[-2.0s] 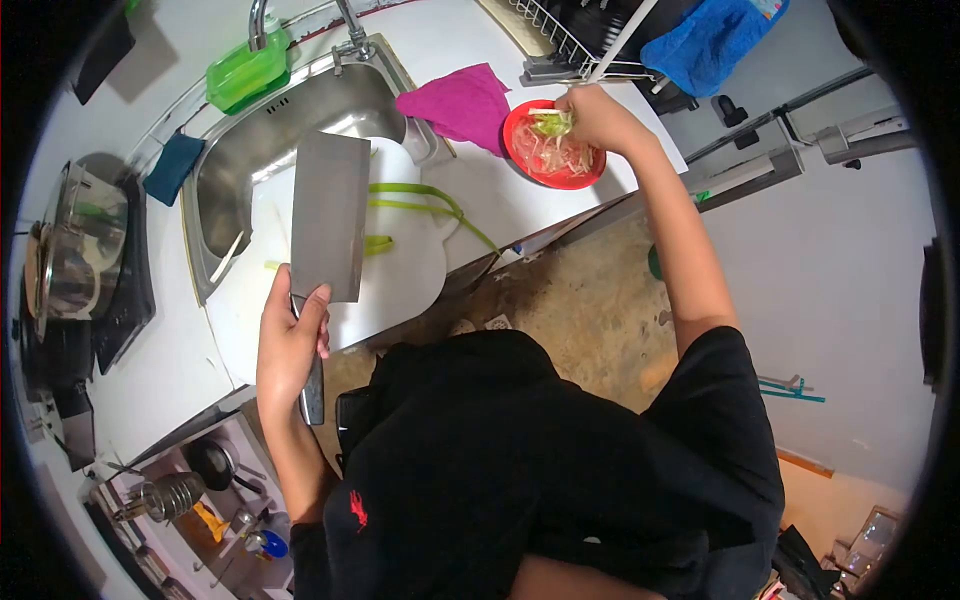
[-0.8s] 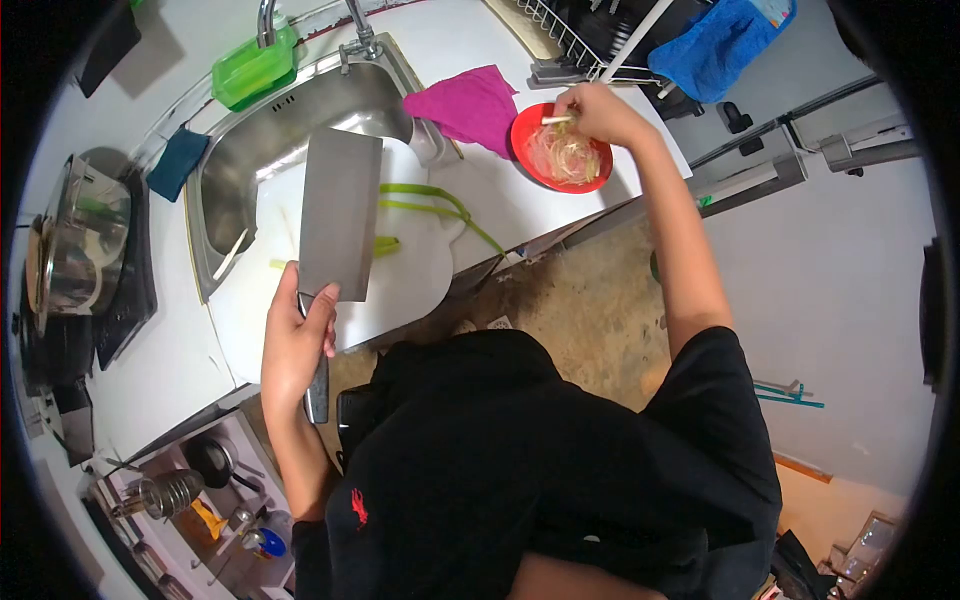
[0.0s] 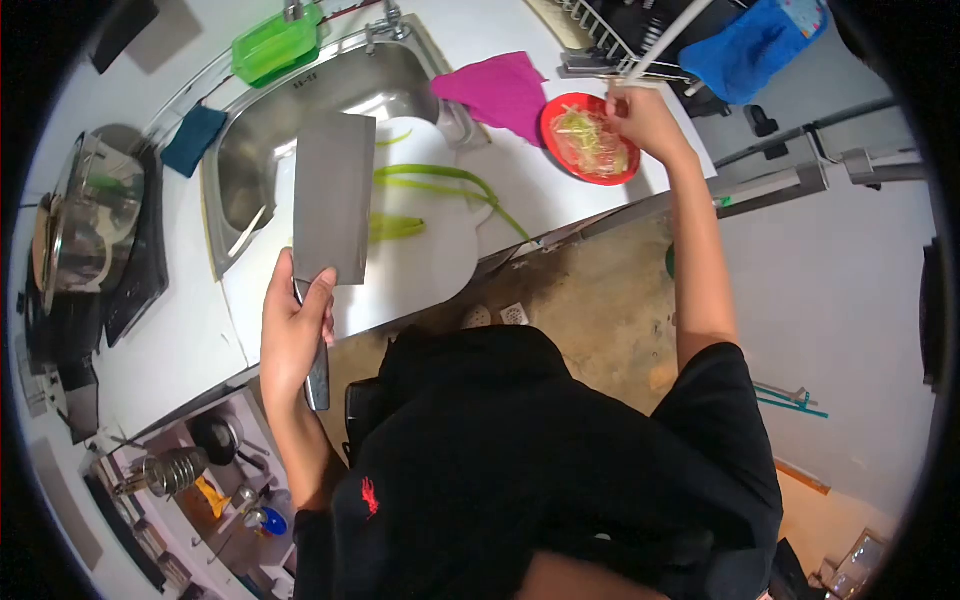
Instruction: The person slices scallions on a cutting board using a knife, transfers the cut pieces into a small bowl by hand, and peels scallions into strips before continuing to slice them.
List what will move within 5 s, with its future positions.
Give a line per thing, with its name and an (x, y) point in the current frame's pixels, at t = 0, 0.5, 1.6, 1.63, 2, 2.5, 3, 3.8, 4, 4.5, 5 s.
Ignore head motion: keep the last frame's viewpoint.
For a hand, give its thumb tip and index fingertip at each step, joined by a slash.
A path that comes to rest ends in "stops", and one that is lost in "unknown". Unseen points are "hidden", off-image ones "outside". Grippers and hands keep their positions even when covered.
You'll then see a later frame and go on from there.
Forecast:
steel cleaver: (330, 229) (237, 249) (251, 312) (255, 311) (265, 303) (290, 320) (306, 296) (171, 326) (205, 322) (302, 320) (345, 284)
short scallion piece: (396, 231) (396, 231) (396, 231) (392, 260) (380, 255) (345, 244) (339, 251) (313, 271) (306, 277) stops
short scallion piece: hidden (428, 233) (428, 233) (419, 245) (403, 236) (360, 218) (358, 221) (330, 237) (320, 243) stops
left hand: (332, 269)/(324, 261) (237, 283)/(235, 277) (230, 339)/(227, 324) (232, 338)/(229, 323) (240, 333)/(238, 319) (262, 358)/(258, 347) (279, 338)/(277, 325) (174, 358)/(176, 352) (199, 363)/(199, 341) (273, 355)/(266, 345) (308, 325)/(306, 309)
right hand: (613, 120)/(611, 113) (490, 155)/(479, 140) (339, 306)/(333, 298) (337, 304)/(332, 296) (345, 289)/(342, 278) (338, 304)/(336, 302) (341, 295)/(340, 296) (242, 229)/(241, 229) (291, 253)/(297, 248) (359, 302)/(362, 300) (367, 294)/(367, 291)

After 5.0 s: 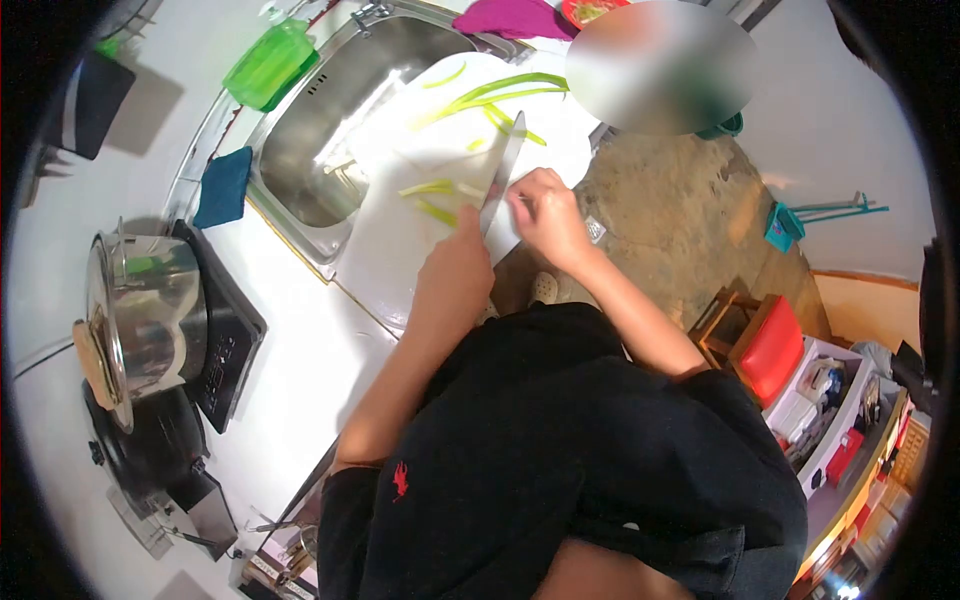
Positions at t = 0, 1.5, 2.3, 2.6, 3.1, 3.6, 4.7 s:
steel cleaver: (499, 183) (416, 247) (393, 256) (383, 264) (382, 260) (386, 262) (410, 264)
short scallion piece: (438, 213) (461, 228) stops
left hand: (476, 243)/(465, 230) (366, 280)/(361, 268) (344, 285)/(339, 271) (336, 294)/(331, 280) (339, 289)/(335, 276) (343, 291)/(335, 281) (378, 298)/(367, 290)
right hand: (515, 194)/(514, 193) (477, 226)/(466, 190) (475, 227)/(472, 194) (475, 228)/(471, 196) (475, 228)/(470, 198) (475, 230)/(474, 208) (487, 242)/(476, 235)

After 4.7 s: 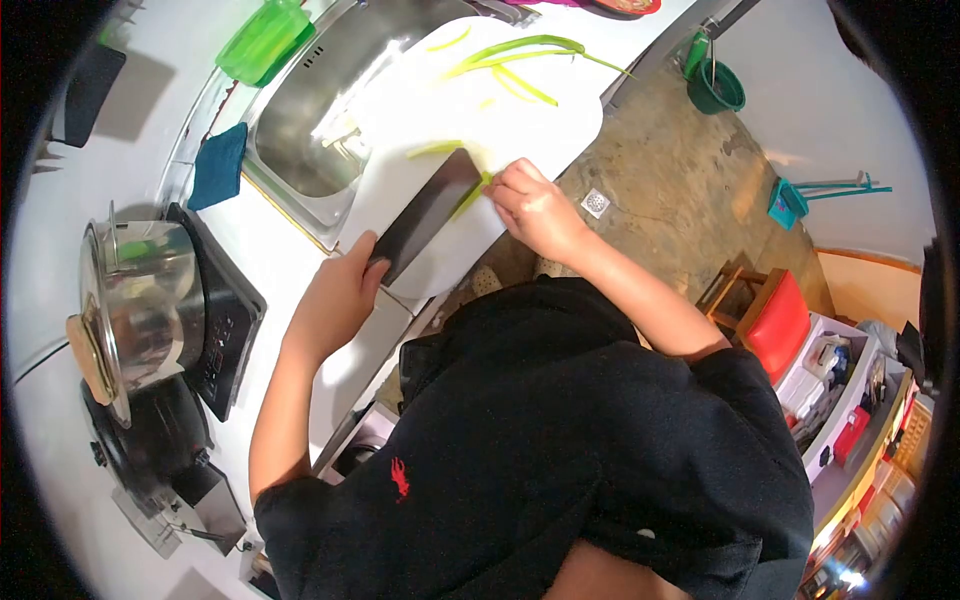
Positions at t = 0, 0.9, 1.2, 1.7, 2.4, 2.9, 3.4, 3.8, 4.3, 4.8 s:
steel cleaver: (418, 225) (435, 219) (417, 263) (388, 194) (420, 242) (387, 282) (398, 244) (379, 232) (371, 151) (386, 163)
short scallion piece: (473, 195) (474, 197) (471, 197) (467, 205) (468, 206) (466, 206) (467, 214) (472, 213) (478, 186) (480, 179)
left hand: (385, 262)/(373, 255) (410, 260)/(396, 250) (396, 306)/(382, 298) (373, 254)/(362, 246) (380, 291)/(375, 272) (344, 326)/(341, 308) (377, 298)/(366, 286) (364, 284)/(354, 272) (390, 200)/(374, 162) (473, 194)/(475, 178)
right hand: (499, 202)/(488, 195) (488, 200)/(487, 196) (486, 199)/(487, 193) (488, 200)/(486, 194) (489, 198)/(484, 195) (490, 197)/(483, 191) (489, 199)/(481, 197) (495, 222)/(489, 220) (502, 206)/(484, 193) (505, 228)/(482, 203)

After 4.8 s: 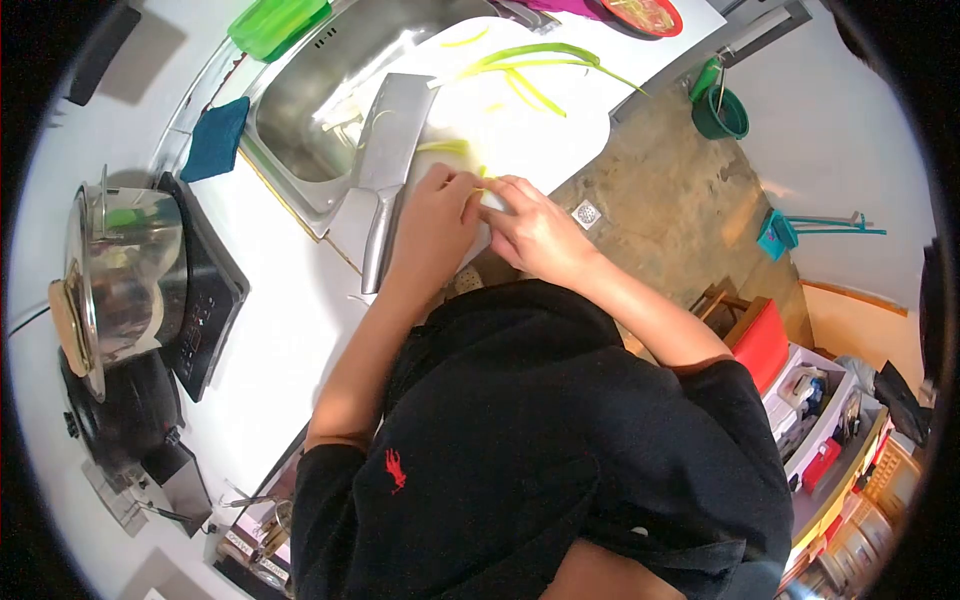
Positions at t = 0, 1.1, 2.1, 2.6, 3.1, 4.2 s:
left hand: (473, 197)/(477, 181) (461, 219)/(469, 190) (461, 223)/(479, 194) (462, 217)/(476, 188) stops
right hand: (501, 234)/(480, 207) (503, 250)/(479, 221) (499, 212)/(492, 197) (494, 152)/(494, 150) (486, 159)/(488, 149) (492, 214)/(472, 186)

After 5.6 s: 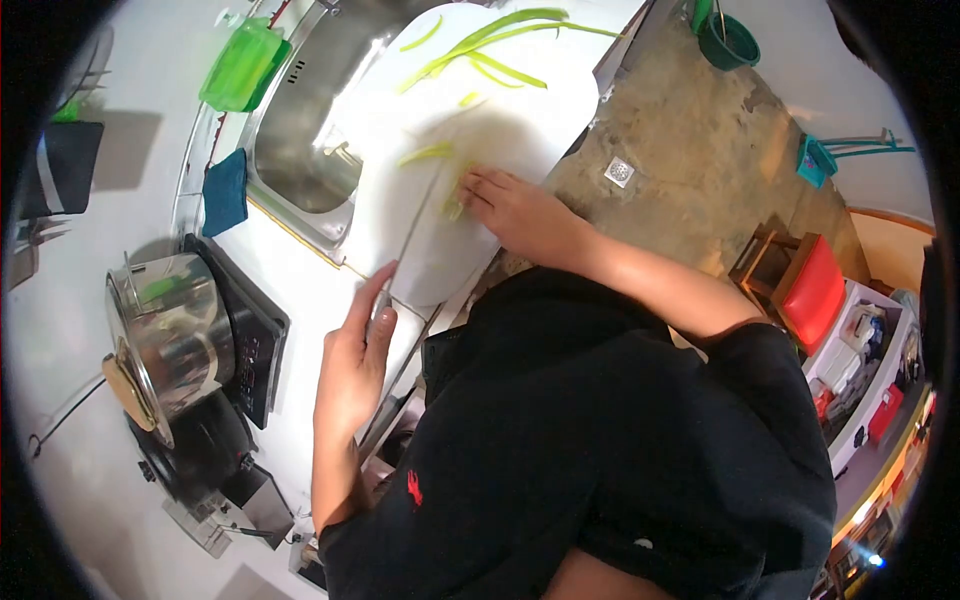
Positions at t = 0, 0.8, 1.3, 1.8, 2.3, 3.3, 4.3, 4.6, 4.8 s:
steel cleaver: (410, 235) (431, 240) (403, 272) (440, 225) (411, 285) (412, 298) (443, 234) (448, 223) (445, 232)
left hand: (386, 314)/(383, 275) (399, 307)/(400, 280) (378, 357)/(378, 328) (411, 298)/(409, 270) (383, 375)/(382, 346) (384, 380)/(386, 353) (413, 306)/(411, 283) (425, 294)/(420, 271) (419, 311)/(416, 287)

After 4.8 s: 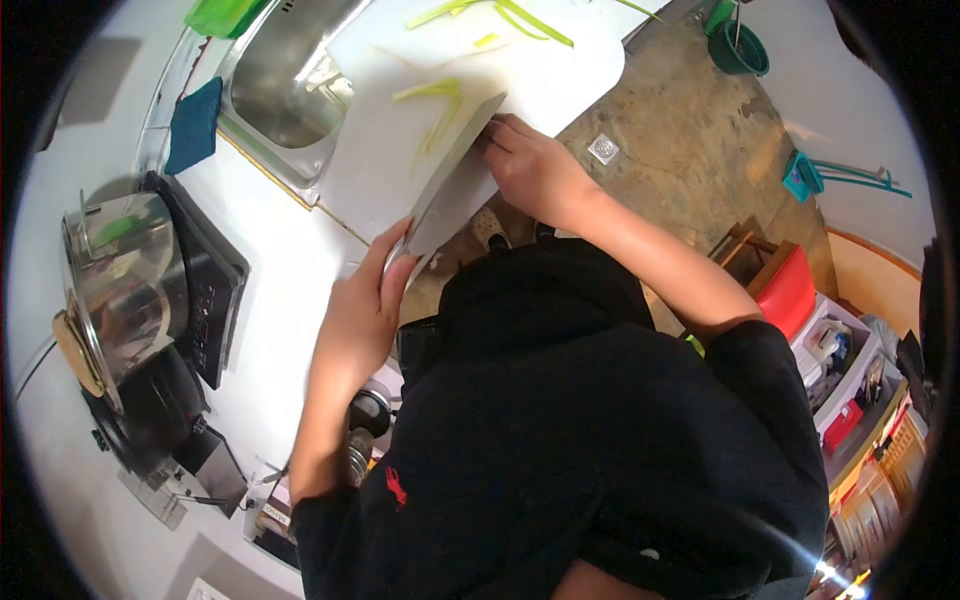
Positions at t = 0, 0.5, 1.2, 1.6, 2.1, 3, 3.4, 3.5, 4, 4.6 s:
steel cleaver: (442, 175) (445, 171) (438, 181) (430, 199) (464, 133) (366, 188) (419, 149) (428, 159) (437, 164) (401, 206)
left hand: (406, 260)/(402, 234) (410, 249)/(408, 221) (404, 257)/(400, 230) (393, 278)/(389, 253) (426, 206)/(425, 185) (324, 270)/(337, 247) (386, 226)/(378, 193) (393, 235)/(388, 193) (397, 237)/(385, 224) (374, 290)/(361, 271)

